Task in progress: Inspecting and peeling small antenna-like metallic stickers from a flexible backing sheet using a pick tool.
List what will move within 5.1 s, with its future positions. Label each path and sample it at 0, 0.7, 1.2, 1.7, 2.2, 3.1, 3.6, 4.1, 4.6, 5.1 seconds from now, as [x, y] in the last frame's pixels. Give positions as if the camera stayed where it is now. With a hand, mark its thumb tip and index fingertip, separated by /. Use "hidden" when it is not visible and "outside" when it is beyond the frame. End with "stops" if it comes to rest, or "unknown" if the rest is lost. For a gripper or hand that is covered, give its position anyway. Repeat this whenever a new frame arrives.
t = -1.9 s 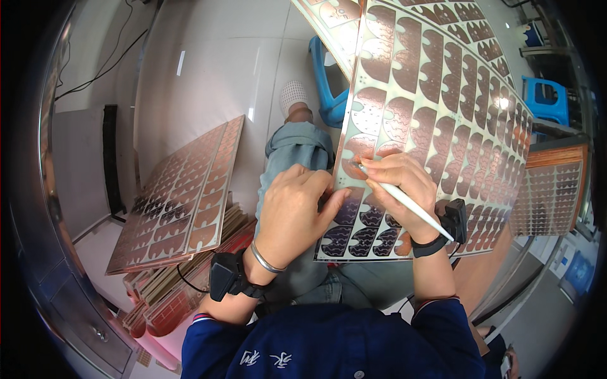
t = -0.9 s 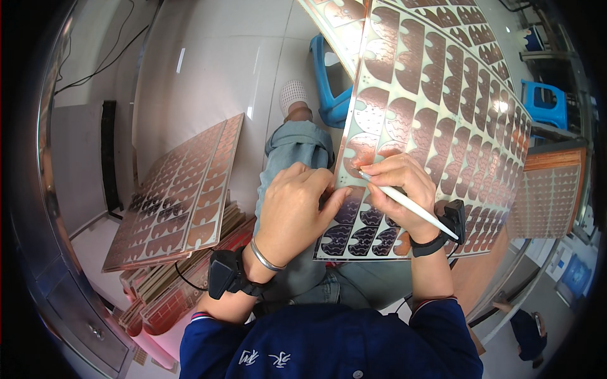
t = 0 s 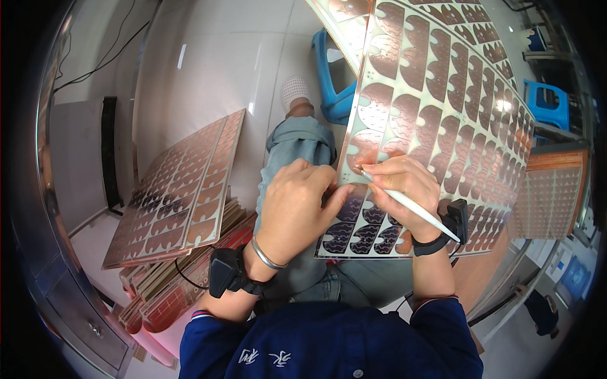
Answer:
white pick tool: [409, 203] [400, 208] [395, 210] [401, 207] [413, 195] [413, 192] [413, 191] [415, 194] [401, 202] [403, 204]
right hand: [369, 183]/[377, 180] [368, 185]/[377, 184] [366, 185]/[377, 186] [367, 184]/[379, 184] [370, 181]/[381, 172] [370, 172]/[382, 172] [369, 172]/[382, 173] [373, 184]/[378, 174] [379, 196]/[375, 184] [380, 192]/[378, 185]

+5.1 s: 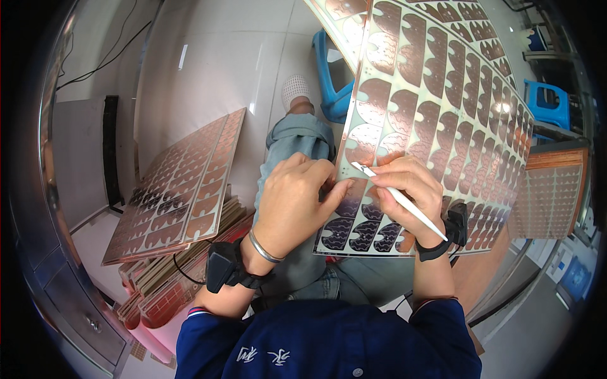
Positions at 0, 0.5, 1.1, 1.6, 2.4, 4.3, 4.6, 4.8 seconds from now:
white pick tool: [402, 200] [401, 197] [402, 197] [409, 194] [412, 192] stops
right hand: [379, 188]/[376, 180] [377, 187]/[374, 179] [378, 186]/[375, 178] [380, 184]/[379, 175] [370, 177]/[382, 178] stops

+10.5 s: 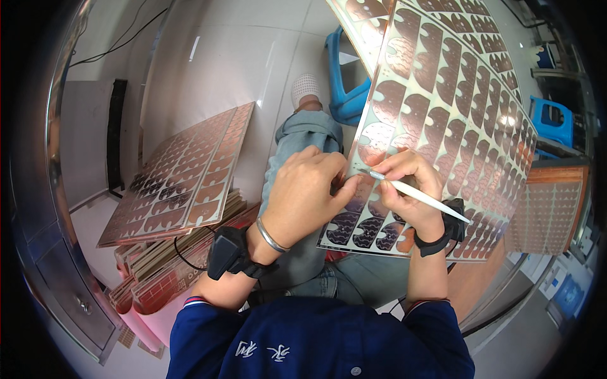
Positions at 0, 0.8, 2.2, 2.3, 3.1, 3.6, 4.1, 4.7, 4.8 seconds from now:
right hand: [379, 181]/[392, 177] [379, 179]/[392, 179] [380, 184]/[391, 183] [380, 185]/[390, 183] [380, 174]/[392, 175] stops

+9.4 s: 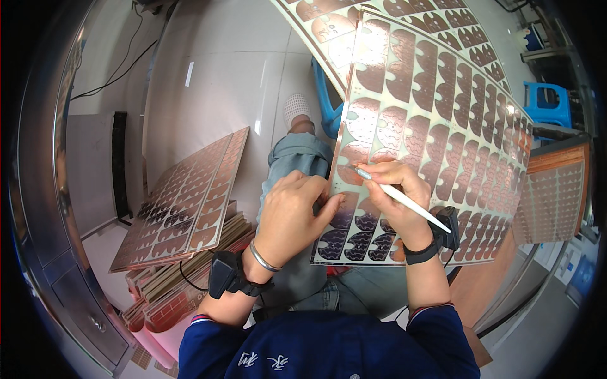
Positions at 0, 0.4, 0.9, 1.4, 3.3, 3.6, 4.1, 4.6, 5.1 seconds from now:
white pick tool: [402, 198] [399, 199] [403, 198] [401, 197] [494, 239] [492, 274] [478, 284] [477, 299] [476, 307]
copper-patterned sheet: [432, 147] [432, 147] [433, 148] [432, 147] [439, 164] [445, 164] [454, 181] [462, 208] [462, 218]
left hand: [339, 200]/[322, 199] [338, 198]/[322, 200] [340, 200]/[323, 198] [339, 199]/[321, 201] [324, 182]/[315, 187] [332, 174]/[321, 177] [337, 187]/[324, 179] [313, 250]/[321, 244] [304, 261]/[319, 252]
right hand: [366, 182]/[375, 180] [366, 183]/[375, 180] [368, 182]/[377, 178] [366, 182]/[374, 178] [484, 205]/[481, 192] [500, 262]/[506, 257] [493, 263]/[493, 249] [493, 278]/[493, 273] [494, 285]/[494, 281]

